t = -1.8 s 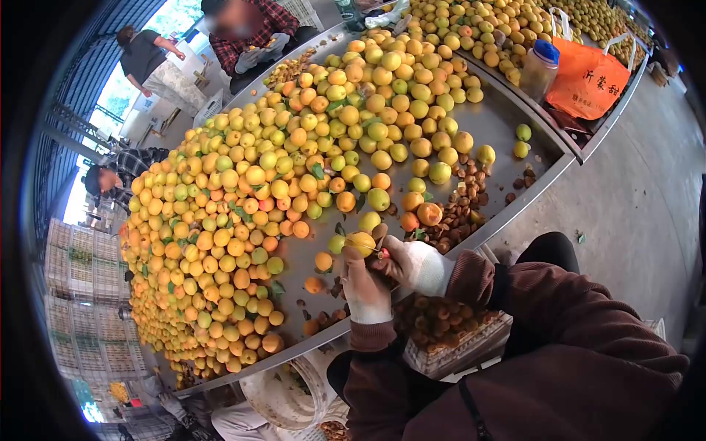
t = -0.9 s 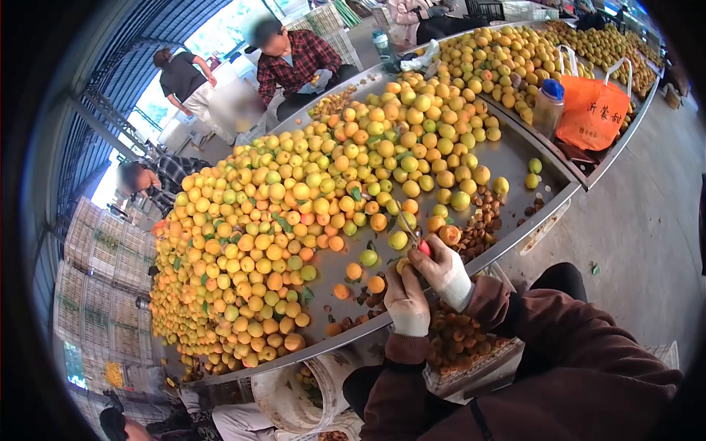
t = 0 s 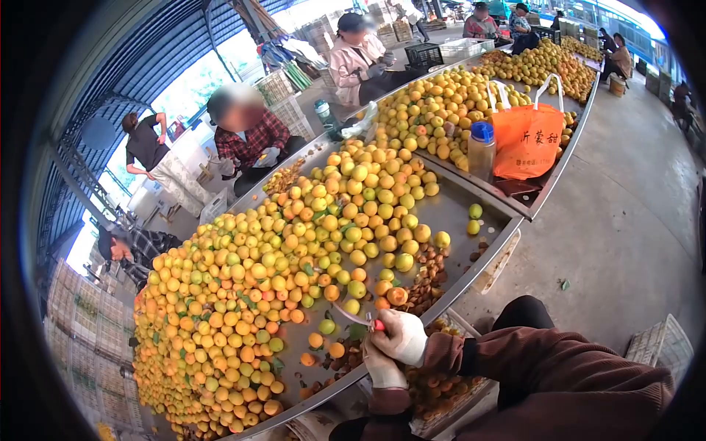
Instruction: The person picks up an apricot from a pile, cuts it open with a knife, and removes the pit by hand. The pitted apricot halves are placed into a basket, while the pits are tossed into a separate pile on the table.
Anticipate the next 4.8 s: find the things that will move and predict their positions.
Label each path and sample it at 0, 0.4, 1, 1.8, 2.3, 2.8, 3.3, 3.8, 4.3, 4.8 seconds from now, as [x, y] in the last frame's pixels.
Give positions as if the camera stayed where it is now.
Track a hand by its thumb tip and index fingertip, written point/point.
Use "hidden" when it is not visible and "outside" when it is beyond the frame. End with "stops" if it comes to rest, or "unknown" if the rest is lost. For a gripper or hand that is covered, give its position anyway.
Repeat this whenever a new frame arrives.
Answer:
red-handled curved knife: [364, 322] [387, 288] [401, 278] [403, 276] [392, 296] [397, 272] [385, 280] [399, 265] [415, 265] [402, 280]
yellow apricot: [362, 338] [367, 340] [389, 335] [384, 340] [385, 335] [382, 338] [374, 335] [341, 333] [352, 334] hidden
left hand: [368, 331]/[379, 323] [351, 339]/[370, 338] [378, 337]/[391, 331] [369, 340]/[381, 330] [371, 336]/[382, 327] [366, 335]/[383, 332] [371, 332]/[375, 327] [351, 327]/[346, 326] [359, 333]/[350, 326] [345, 345]/[326, 339]
right hand: [372, 333]/[382, 327] [382, 304]/[381, 302] [379, 291]/[385, 302] [380, 283]/[390, 297] [366, 299]/[370, 309] [384, 277]/[395, 292] [369, 278]/[377, 295] [385, 271]/[392, 290] [400, 269]/[411, 290] [394, 293]/[397, 295]

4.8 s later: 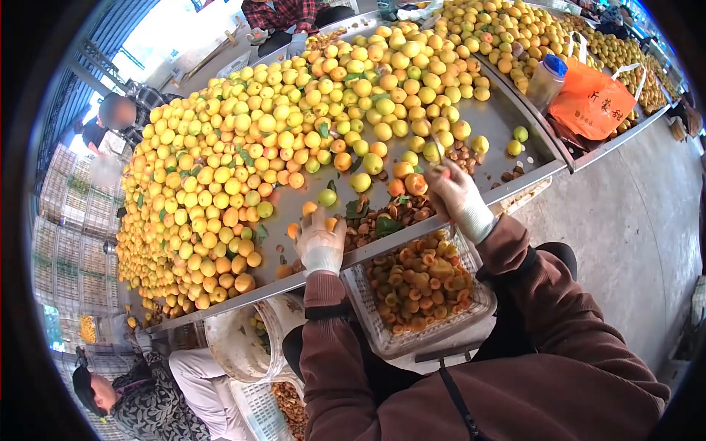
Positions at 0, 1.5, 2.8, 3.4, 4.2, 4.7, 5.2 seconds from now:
red-handled curved knife: [441, 161] [387, 187] [385, 196] [372, 206] [375, 218] [364, 213] [355, 215]
orange apricot: [328, 225] [366, 217] [367, 213] [355, 203] [357, 202] [345, 203] [336, 201]
left hand: [344, 224]/[324, 211] [352, 209]/[374, 199] [373, 220]/[359, 195] [353, 212]/[347, 186] [347, 209]/[361, 194] [338, 204]/[341, 189] [325, 201]/[345, 199]
right hand: [428, 173]/[429, 178] [378, 217]/[379, 200] [392, 204]/[383, 215] [380, 220]/[376, 229] [370, 234]/[377, 225] [363, 223]/[370, 224] [352, 224]/[356, 218]

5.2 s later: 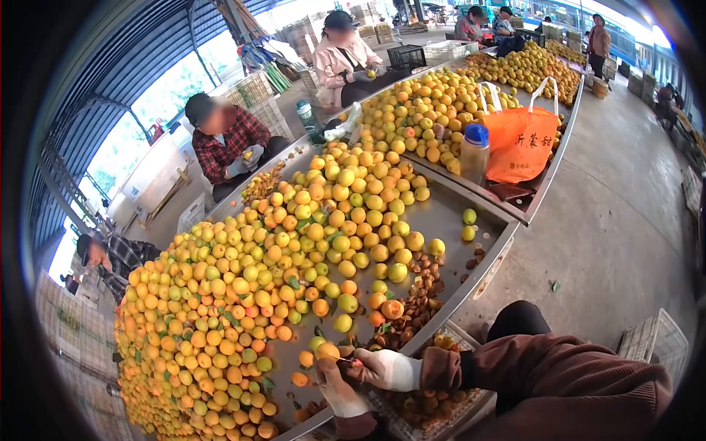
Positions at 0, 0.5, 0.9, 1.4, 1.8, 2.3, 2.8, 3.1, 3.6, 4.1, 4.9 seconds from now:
red-handled curved knife: [347, 361] [346, 357] [338, 354] [343, 313] [342, 310] [341, 311] [343, 350] [346, 349] [358, 360] [367, 314] [391, 311]
orange apricot: [328, 353] [328, 350] [303, 349] hidden hidden hidden hidden hidden hidden [364, 370] [391, 353]
left hand: [319, 361]/[334, 350] [307, 355]/[340, 344] [293, 357]/[324, 341] [322, 343]/[337, 328] [347, 339]/[344, 325] [359, 327]/[348, 329] [350, 346]/[364, 339] [355, 351]/[355, 342] [358, 363]/[373, 353] [340, 362]/[360, 354] [392, 349]/[382, 346]
right hand: [348, 369]/[350, 361] [350, 363]/[344, 346] [351, 362]/[348, 348] [347, 326]/[355, 319] [344, 324]/[351, 321] [345, 322]/[352, 319] [353, 354]/[357, 342] [350, 353]/[356, 343] [366, 364]/[369, 357] [361, 335]/[361, 334] [371, 317]/[378, 335]

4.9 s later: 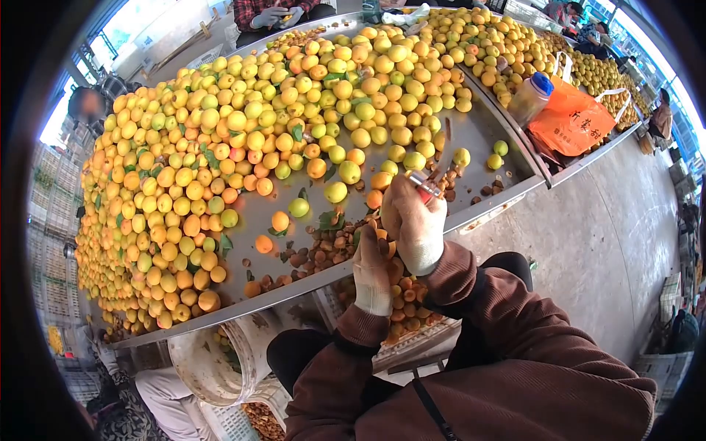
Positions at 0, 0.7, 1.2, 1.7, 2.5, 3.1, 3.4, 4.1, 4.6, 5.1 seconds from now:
red-handled curved knife: [428, 182] [411, 176] [358, 236] [409, 159] [384, 207] [385, 210] [373, 212] [367, 228] [361, 233] [353, 233]
orange apricot: [385, 243] [377, 242] [372, 258] hidden hidden hidden hidden hidden hidden hidden
yellow-green apricot: [415, 161] [415, 161] [415, 161] [416, 155] [352, 228] [368, 232] [351, 231] [349, 222] [342, 221] [336, 224]
left hand: [392, 237]/[377, 231] [363, 225]/[376, 222] [354, 230]/[360, 224] [410, 272]/[412, 257] [332, 227]/[361, 214] [377, 243]/[365, 212] [367, 238]/[342, 212] [352, 233]/[346, 204] [330, 225]/[347, 218] [330, 228]/[330, 216]
right hand: [400, 180]/[399, 206] [377, 182]/[372, 195] [373, 247]/[373, 224] [411, 170]/[417, 152] [397, 234]/[381, 238] [388, 228]/[377, 233] [380, 227]/[388, 219] [373, 245]/[369, 240] [363, 251]/[369, 246] [354, 248]/[354, 245]

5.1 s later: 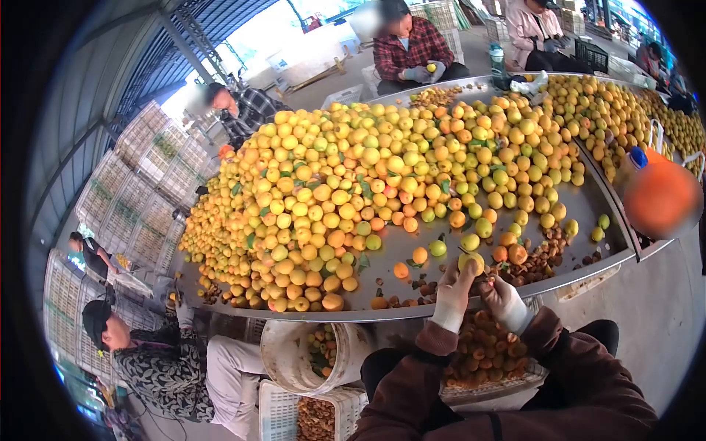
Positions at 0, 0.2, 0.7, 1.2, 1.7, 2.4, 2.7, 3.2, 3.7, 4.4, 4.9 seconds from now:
red-handled curved knife: [483, 273] [489, 275] [485, 272] [480, 269] [473, 275] [493, 253] [499, 248] [513, 250] [496, 266] [510, 247] [514, 258]
yellow-green apricot: [471, 265] [472, 261] [469, 259] [467, 261] [461, 268] [464, 273] [492, 279] hidden hidden [484, 287] [491, 289]
left hand: [469, 265]/[470, 257] [479, 268]/[473, 249] [475, 263]/[468, 249] [466, 261]/[472, 257] [447, 263]/[473, 264] [460, 275]/[471, 269] [498, 282]/[493, 275] [501, 281]/[498, 275] [485, 282]/[487, 274] [482, 290]/[476, 273] [464, 273]/[486, 270]
right hand: [482, 285]/[481, 284] [482, 283]/[479, 290] [480, 279]/[477, 288] [478, 282]/[473, 281] [470, 287]/[475, 279] [490, 268]/[492, 267] [501, 254]/[495, 261] [501, 260]/[501, 265] [497, 277]/[498, 275] [507, 265]/[504, 255] [500, 268]/[498, 270]

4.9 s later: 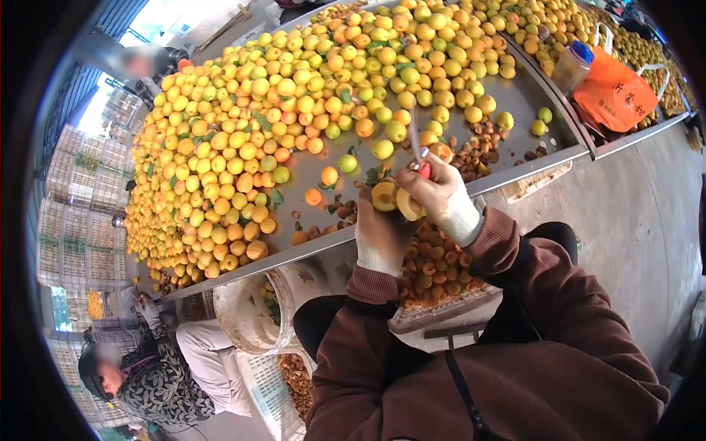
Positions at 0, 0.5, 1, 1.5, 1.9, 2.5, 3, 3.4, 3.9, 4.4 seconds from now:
red-handled curved knife: [419, 157] [427, 144] [479, 138] [463, 170] [468, 135] [445, 165] [484, 132] [488, 157] [458, 148] [485, 117]
yellow-green apricot: [395, 200] [398, 204] [416, 201] [426, 211] [416, 198] [429, 213] [431, 195] [437, 204] stops
left hand: [368, 186]/[395, 177] [371, 187]/[393, 180] [393, 186]/[414, 183] [430, 203]/[424, 181] [405, 183]/[418, 186] [421, 187]/[431, 194] [424, 179]/[431, 183] [427, 182]/[433, 184] [428, 183]/[438, 186] [432, 181]/[443, 190]
right hand: [402, 172]/[402, 175] [402, 163]/[408, 162] [448, 129]/[452, 167] [422, 169]/[430, 175] [455, 123]/[460, 146] [407, 176]/[412, 182] [446, 136]/[447, 147] [441, 157]/[449, 168] [421, 154]/[425, 163] [464, 117]/[476, 146]

